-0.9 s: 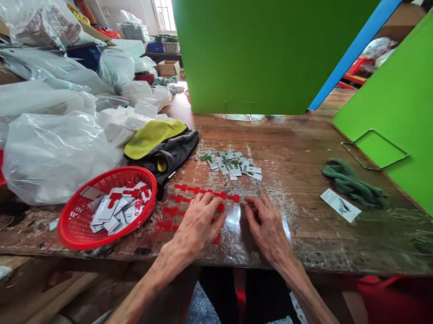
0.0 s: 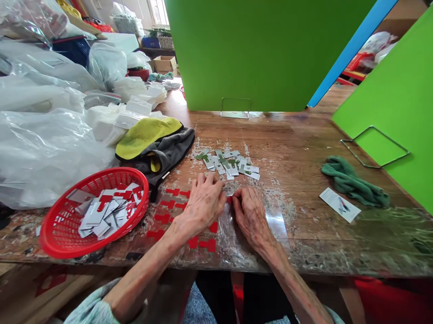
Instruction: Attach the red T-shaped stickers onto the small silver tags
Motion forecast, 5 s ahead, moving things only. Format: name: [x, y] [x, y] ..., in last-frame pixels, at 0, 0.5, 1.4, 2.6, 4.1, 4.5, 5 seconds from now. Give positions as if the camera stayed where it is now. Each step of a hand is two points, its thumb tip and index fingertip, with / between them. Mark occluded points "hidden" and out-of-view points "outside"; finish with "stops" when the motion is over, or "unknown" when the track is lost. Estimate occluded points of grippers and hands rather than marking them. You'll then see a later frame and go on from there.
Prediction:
red T-shaped sticker: [229, 200] [230, 198] [237, 221] [259, 216] [253, 258] [247, 263] [243, 263]
clear plastic sticker sheet: [218, 222] [220, 223] [223, 214] stops
left hand: [223, 194]/[224, 194] [231, 194]/[229, 200] [238, 218]/[227, 230] [237, 167]/[240, 162] [241, 254]/[231, 245] [243, 257]/[238, 250] [243, 265]/[238, 254]
right hand: [238, 196]/[232, 202] [240, 200]/[232, 207] [244, 217]/[251, 200] [262, 216]/[259, 225] [258, 257]/[257, 269] [254, 261]/[252, 272] [249, 263]/[248, 273]

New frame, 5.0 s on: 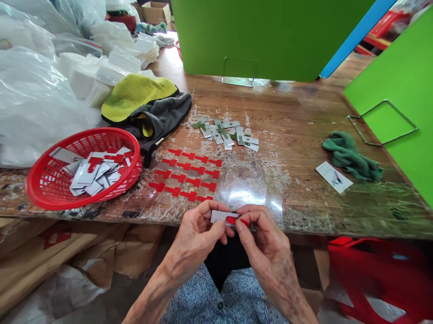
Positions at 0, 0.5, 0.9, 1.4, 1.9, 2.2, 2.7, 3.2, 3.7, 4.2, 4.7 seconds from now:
red T-shaped sticker: [235, 221] [232, 220] [231, 221] [229, 219] [234, 220] [231, 223] [230, 228] [229, 228] [225, 227] [220, 217] hidden
small silver tag: [225, 218] [224, 218] [223, 219] [222, 219] [224, 221] [221, 223] [219, 227] [217, 229] [214, 230] [207, 220] [108, 153]
left hand: [235, 221]/[230, 213] [233, 222]/[228, 215] [230, 222]/[227, 214] [227, 217]/[225, 217] [224, 221]/[228, 221] [223, 223]/[223, 223] [225, 224]/[221, 224] [228, 225]/[219, 227] [223, 223]/[217, 229] [218, 215]/[212, 220] [150, 173]/[150, 166]
right hand: [241, 221]/[239, 229] [237, 222]/[236, 230] [236, 221]/[235, 230] [237, 224]/[229, 224] [237, 223]/[234, 223] [235, 221]/[236, 230] [237, 221]/[238, 237] [234, 223]/[234, 238] [233, 220]/[246, 207] [227, 210]/[223, 215] [235, 206]/[225, 202]

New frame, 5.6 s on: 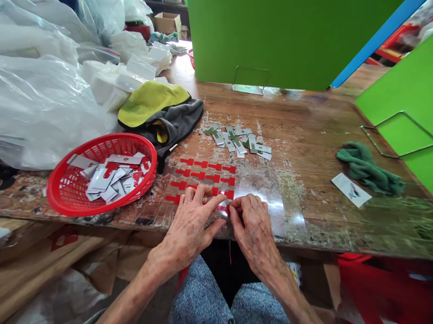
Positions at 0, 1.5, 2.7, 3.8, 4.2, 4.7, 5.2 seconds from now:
red T-shaped sticker: [224, 210] [247, 219] [299, 206] [290, 226] [276, 231] [270, 231] [266, 231]
small silver tag: hidden hidden hidden [250, 215] [252, 223] [250, 224] [249, 226]
clear plastic sticker sheet: [236, 190] [244, 184] stops
left hand: [216, 218]/[225, 199] [238, 213]/[231, 220] [255, 144]/[248, 141] [266, 214]/[254, 211] [264, 227]/[257, 218] [263, 231]/[258, 222] [261, 231]/[256, 223]
right hand: [238, 206]/[230, 211] [250, 213]/[249, 221] [294, 208]/[286, 221] [283, 225]/[281, 234] [273, 230]/[272, 238] [268, 231]/[267, 239] [264, 232]/[263, 239]

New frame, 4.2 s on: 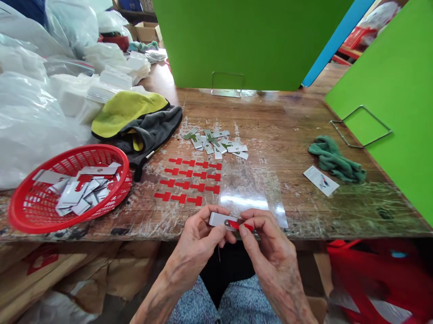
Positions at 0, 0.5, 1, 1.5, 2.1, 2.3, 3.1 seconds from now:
red T-shaped sticker: [239, 226] [235, 227] [233, 228] [230, 227] [229, 227] [232, 229] [226, 234]
small silver tag: [223, 221] [223, 223] [221, 225] [219, 224] [221, 226] [222, 227] [214, 233]
left hand: [233, 224]/[230, 217] [232, 228]/[230, 220] [230, 228]/[229, 221] [228, 227]/[227, 221] [225, 228]/[228, 226] [225, 230]/[228, 230] [222, 230]/[218, 229]
right hand: [244, 226]/[242, 234] [240, 228]/[238, 235] [236, 228]/[235, 236] [235, 229]/[233, 238] [238, 230]/[230, 232] [238, 230]/[235, 232] [234, 227]/[234, 241]

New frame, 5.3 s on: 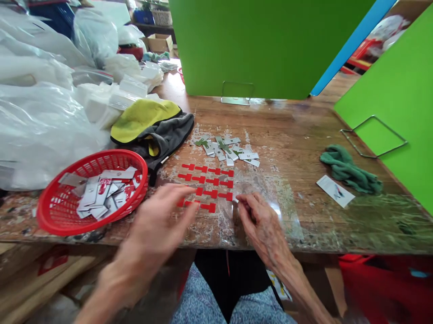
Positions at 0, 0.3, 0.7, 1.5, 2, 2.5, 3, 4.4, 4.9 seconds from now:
red T-shaped sticker: [225, 196] [226, 195] [224, 193] [233, 212] [236, 215] [247, 217] [246, 212] [268, 184] [257, 223]
small silver tag: hidden hidden hidden hidden hidden hidden hidden [246, 207] [238, 224]
left hand: [193, 206]/[193, 195] [218, 215]/[221, 191] [220, 217]/[221, 190] [236, 215]/[229, 216] [237, 219]/[232, 224] [246, 219]/[238, 223] [237, 217]/[238, 215] [239, 211]/[245, 198] [244, 219]/[240, 220]
right hand: [243, 206]/[233, 206] [235, 199]/[228, 200] [234, 196]/[228, 198] [247, 213]/[244, 221] [235, 217]/[235, 212] [260, 204]/[259, 197] [250, 214]/[250, 224] [255, 194]/[260, 189] [259, 223]/[261, 234]

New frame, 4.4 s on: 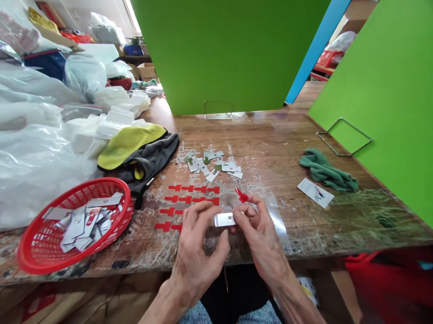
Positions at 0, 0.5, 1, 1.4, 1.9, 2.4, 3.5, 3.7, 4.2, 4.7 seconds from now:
red T-shaped sticker: [242, 195] [233, 235] [231, 241] [230, 242] [229, 242] [227, 243] [224, 242] [226, 242] [226, 246] [224, 247]
small silver tag: [225, 220] [218, 238] [219, 238] [218, 240] [217, 241] [216, 241] [214, 242] [215, 244] [215, 248] [212, 247]
left hand: [219, 225]/[223, 211] [223, 232]/[221, 234] [224, 238]/[221, 234] [222, 241]/[220, 235] [220, 242]/[219, 236] [218, 243]/[217, 236] [218, 241]/[216, 242] [218, 244]/[218, 244] [218, 244]/[216, 246] [217, 241]/[213, 244]
right hand: [230, 207]/[240, 200] [237, 235]/[240, 245] [234, 240]/[236, 250] [233, 241]/[233, 250] [232, 242]/[232, 251] [231, 242]/[230, 250] [231, 245]/[224, 247] [232, 244]/[227, 250] [230, 243]/[232, 254] [232, 241]/[232, 255]

